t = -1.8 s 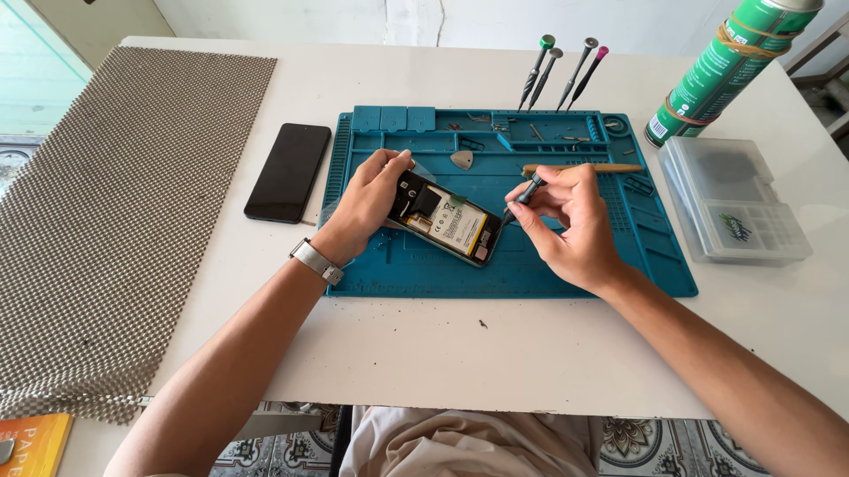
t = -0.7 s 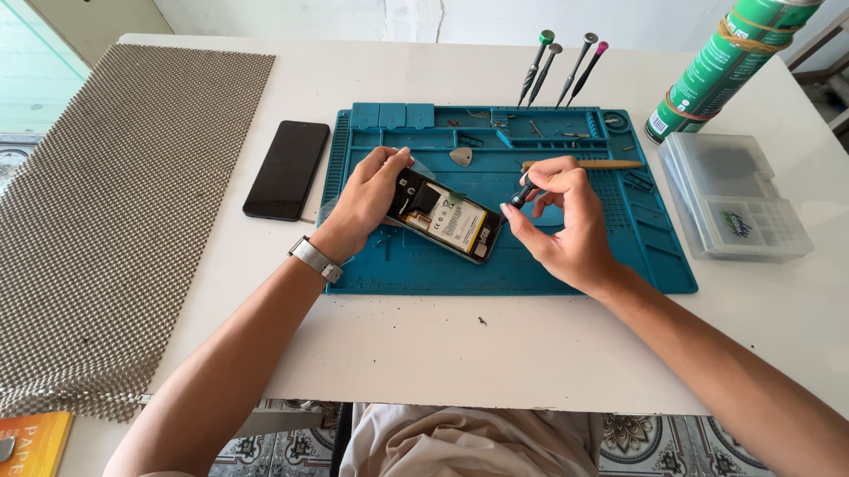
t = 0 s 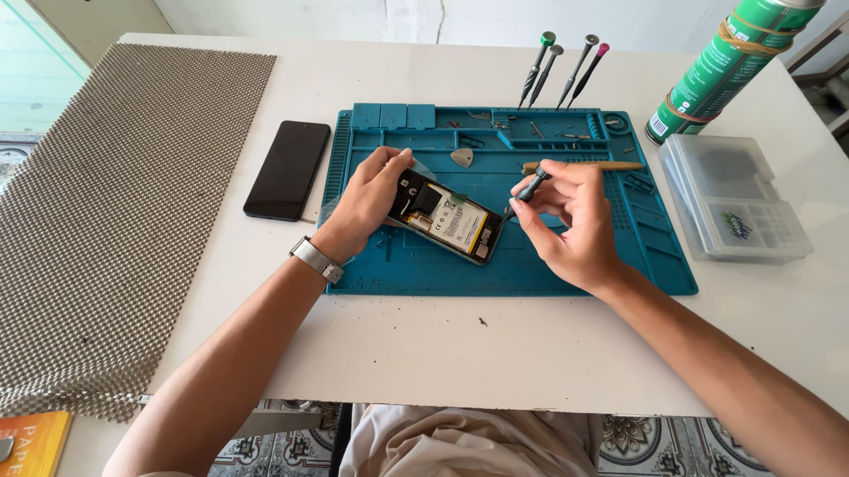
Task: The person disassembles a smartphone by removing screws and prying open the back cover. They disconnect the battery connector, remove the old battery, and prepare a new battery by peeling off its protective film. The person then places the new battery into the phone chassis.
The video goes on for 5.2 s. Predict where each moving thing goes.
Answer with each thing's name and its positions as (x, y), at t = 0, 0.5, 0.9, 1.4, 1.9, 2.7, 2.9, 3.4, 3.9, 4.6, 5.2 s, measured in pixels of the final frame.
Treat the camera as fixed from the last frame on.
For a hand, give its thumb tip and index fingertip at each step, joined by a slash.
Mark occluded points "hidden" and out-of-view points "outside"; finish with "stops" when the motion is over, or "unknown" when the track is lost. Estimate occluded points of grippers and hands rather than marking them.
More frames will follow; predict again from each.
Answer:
opened smartphone with battery: (447, 217) (468, 231) (470, 230) (473, 229) (468, 233) (468, 233) (468, 233) (468, 233) (468, 233) (456, 203) (376, 178)
dark gray precision screwdriver: (523, 197) (518, 192) (504, 203) (510, 197) (517, 198) (497, 219) (501, 218) (503, 221) (504, 221) (566, 191) (560, 187)
left hand: (405, 153)/(413, 170) (454, 192)/(461, 196) (454, 241)/(445, 235) (449, 225)/(442, 231) (404, 249)/(407, 246) (410, 237)/(410, 236) (421, 230)/(417, 229) (374, 222)/(372, 215) (391, 235)/(408, 203) (451, 218)/(454, 139) (307, 123)/(400, 103)
right hand: (519, 207)/(545, 170) (516, 201)/(545, 165) (513, 205)/(526, 172) (523, 193)/(539, 161) (525, 195)/(540, 163) (504, 216)/(510, 186) (506, 212)/(513, 185) (510, 211)/(521, 187) (509, 212)/(522, 187) (558, 169)/(559, 144) (544, 194)/(547, 167)

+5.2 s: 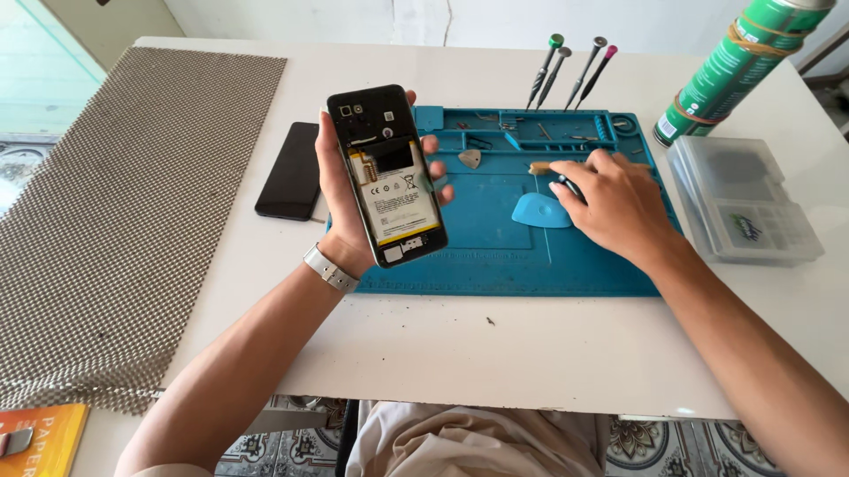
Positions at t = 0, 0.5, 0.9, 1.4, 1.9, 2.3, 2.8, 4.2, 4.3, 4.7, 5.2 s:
opened smartphone with battery: (387, 176) (426, 182) (449, 196) (430, 201) (455, 216) (466, 219) (467, 220) (472, 188) (472, 193) (462, 184) (458, 186)
dark gray precision screwdriver: (569, 186) hidden hidden hidden (560, 211) stops
blue plastic pry card: (541, 211) (537, 211) (540, 212) (544, 208) (523, 223) (515, 236) (523, 231) (519, 236) (518, 239) (511, 249) (506, 261)
left hand: (321, 122)/(411, 102) (387, 138)/(429, 161) (436, 177)/(426, 169) (379, 142)/(459, 177) (425, 163)/(460, 184) (455, 184)/(452, 162) (466, 186)/(454, 164) (482, 208)/(476, 167) (488, 210)/(479, 169) (472, 195)/(467, 157) (470, 195)/(465, 162)
right hand: (553, 193)/(556, 167) (523, 226)/(534, 187) (524, 226)/(533, 185) (529, 223)/(549, 194) (508, 226)/(510, 218) (502, 237)/(504, 230) (507, 233)/(511, 226) (522, 219)/(496, 224) (522, 220)/(492, 217) (510, 236)/(493, 243) (502, 252)/(490, 257)

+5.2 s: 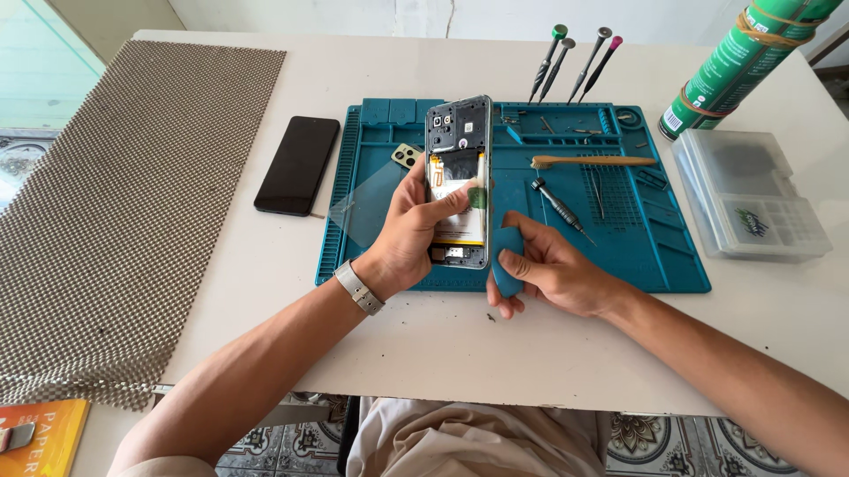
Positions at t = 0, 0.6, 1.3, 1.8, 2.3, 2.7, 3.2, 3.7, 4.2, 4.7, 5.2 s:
opened smartphone with battery: (458, 183) (458, 182) (474, 201) (461, 186) (470, 198) (470, 198) (449, 161) (445, 170) (452, 179) stops
blue plastic pry card: (507, 260) (505, 263) (507, 280) (512, 263) (520, 271) (518, 273) (477, 324) (505, 262) (499, 258) (491, 261) (485, 267)
left hand: (470, 192)/(465, 159) (468, 192)/(463, 159) (479, 211)/(483, 168) (469, 194)/(472, 157) (479, 202)/(481, 164) (481, 204)/(482, 167) (450, 169)/(454, 152) (440, 165)/(453, 164) (447, 171)/(457, 172) (441, 164)/(454, 164) (443, 168)/(448, 160)
right hand: (503, 251)/(490, 255) (498, 258)/(490, 260) (494, 288)/(476, 281) (502, 267)/(505, 288) (502, 285)/(522, 306) (500, 293)/(502, 309) (472, 354)/(468, 350) (494, 271)/(480, 275) (485, 266)/(475, 268) (476, 270)/(471, 274) (468, 277)/(468, 278)

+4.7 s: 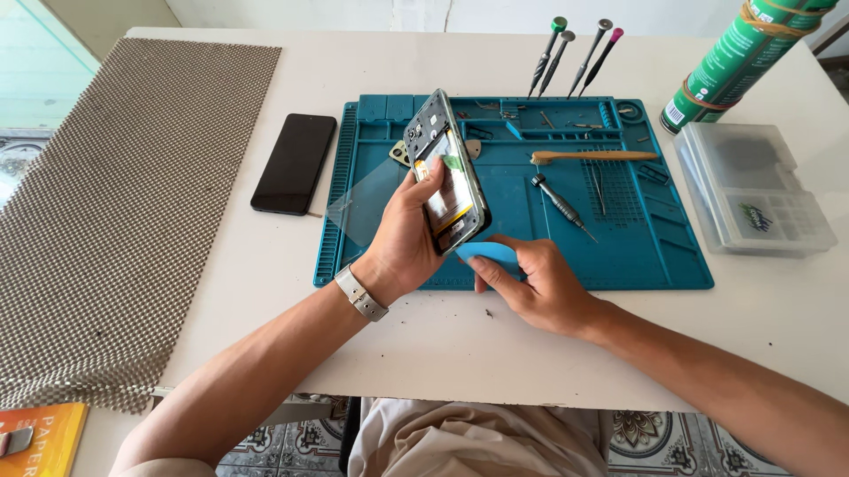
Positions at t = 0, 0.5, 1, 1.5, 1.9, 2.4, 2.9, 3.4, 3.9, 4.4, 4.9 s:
opened smartphone with battery: (447, 174) (452, 175) (455, 179) (405, 184) (408, 183) (408, 183) (414, 188) (416, 189) (431, 196) (438, 206) (437, 210)
blue plastic pry card: (488, 257) (482, 263) (483, 263) (488, 263) (495, 260) (496, 252) (495, 239) (487, 245) (505, 220) (526, 224) (540, 215)
phone midframe with black cover plate: hidden hidden hidden hidden hidden hidden hidden hidden (447, 156) (451, 159) (464, 145)
left hand: (436, 160)/(450, 160) (438, 164)/(443, 156) (448, 176)/(448, 153) (364, 127)/(413, 158) (399, 142)/(374, 151) (425, 150)/(367, 155) (440, 166)/(375, 165) (462, 177)/(394, 165) (473, 180)/(411, 164) (466, 178)/(405, 132) (452, 193)/(456, 143)
right hand: (473, 267)/(468, 271) (465, 274)/(465, 275) (468, 275)/(469, 272) (473, 279)/(473, 277) (478, 271)/(472, 255) (480, 257)/(475, 237) (488, 247)/(490, 226) (499, 256)/(493, 233) (499, 234)/(505, 207) (504, 228)/(512, 214) (516, 218)/(518, 215)

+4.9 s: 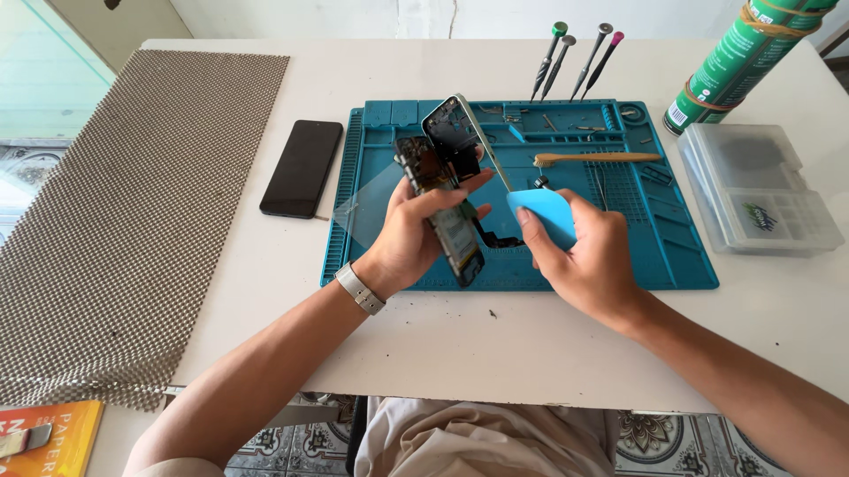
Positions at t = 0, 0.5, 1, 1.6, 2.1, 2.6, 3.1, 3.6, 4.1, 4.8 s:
opened smartphone with battery: (440, 212) (444, 219) (443, 218) (442, 218) (453, 220) (455, 216) (459, 208) (457, 211) (459, 212) (449, 214)
blue plastic pry card: (543, 216) (530, 226) (527, 231) (557, 207) (585, 180) (531, 201) (506, 232) (505, 232) (483, 252) (542, 218)
phone midframe with black cover plate: (467, 148) (465, 152) (463, 154) (462, 185) (480, 193) (478, 192) (476, 174) (476, 175) (477, 178) (468, 180)
left hand: (455, 195)/(459, 146) (481, 224)/(477, 160) (484, 220)/(472, 167) (484, 202)/(474, 172) (504, 232)/(493, 169) (507, 238)/(491, 177) (511, 248)/(459, 150) (510, 246)/(460, 150) (524, 250)/(466, 153) (506, 215)/(467, 151)
right hand: (518, 220)/(520, 217) (513, 230)/(518, 225) (510, 239)/(513, 228) (548, 209)/(553, 221) (577, 186)/(593, 181) (542, 204)/(540, 187) (493, 238)/(498, 228) (490, 239)/(502, 239) (476, 250)/(474, 227) (534, 216)/(548, 209)

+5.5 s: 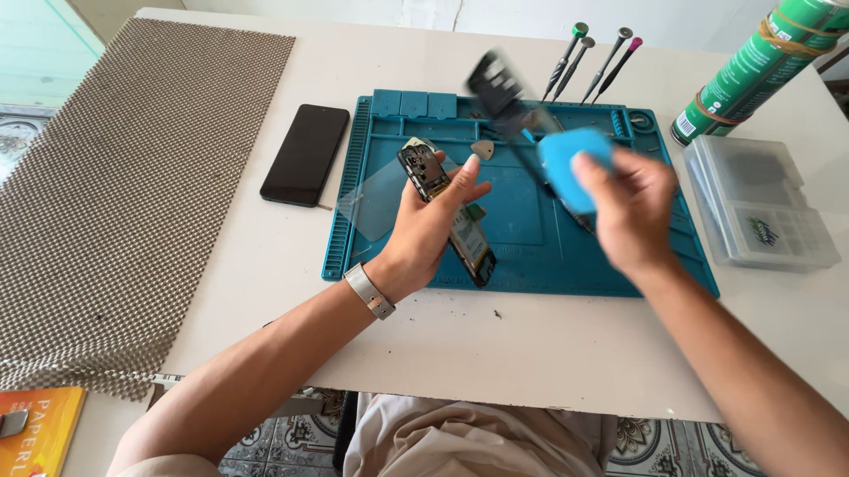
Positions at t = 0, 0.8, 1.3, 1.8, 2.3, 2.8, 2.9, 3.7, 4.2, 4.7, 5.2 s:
opened smartphone with battery: (448, 216) (463, 224) (471, 240) (472, 243) (473, 246) (475, 256) (475, 255) (464, 197) (496, 208) (499, 228) (495, 232)
blue plastic pry card: (576, 166) (599, 167) (541, 178) (537, 187) (534, 196) (529, 184) (526, 186) (532, 229) (569, 206) (564, 213) (529, 209)
phone midframe with black cover plate: (524, 126) (557, 135) stops
left hand: (471, 163)/(447, 151) (410, 145)/(504, 167) (434, 152)/(507, 191) (438, 154)/(509, 192) (445, 157)/(511, 196) (456, 161)/(515, 213) (455, 160)/(511, 212) (406, 154)/(456, 139) (480, 189)/(463, 167) (480, 270)/(461, 198) (501, 257)/(500, 211)
right hand: (578, 164)/(566, 168) (593, 172)/(599, 166) (552, 197)/(518, 172) (540, 197)/(562, 150) (529, 204)/(529, 180) (531, 186)/(529, 163) (528, 185)/(523, 161) (482, 260)/(528, 205) (527, 255)/(558, 195) (529, 269)/(539, 199) (521, 224)/(525, 210)

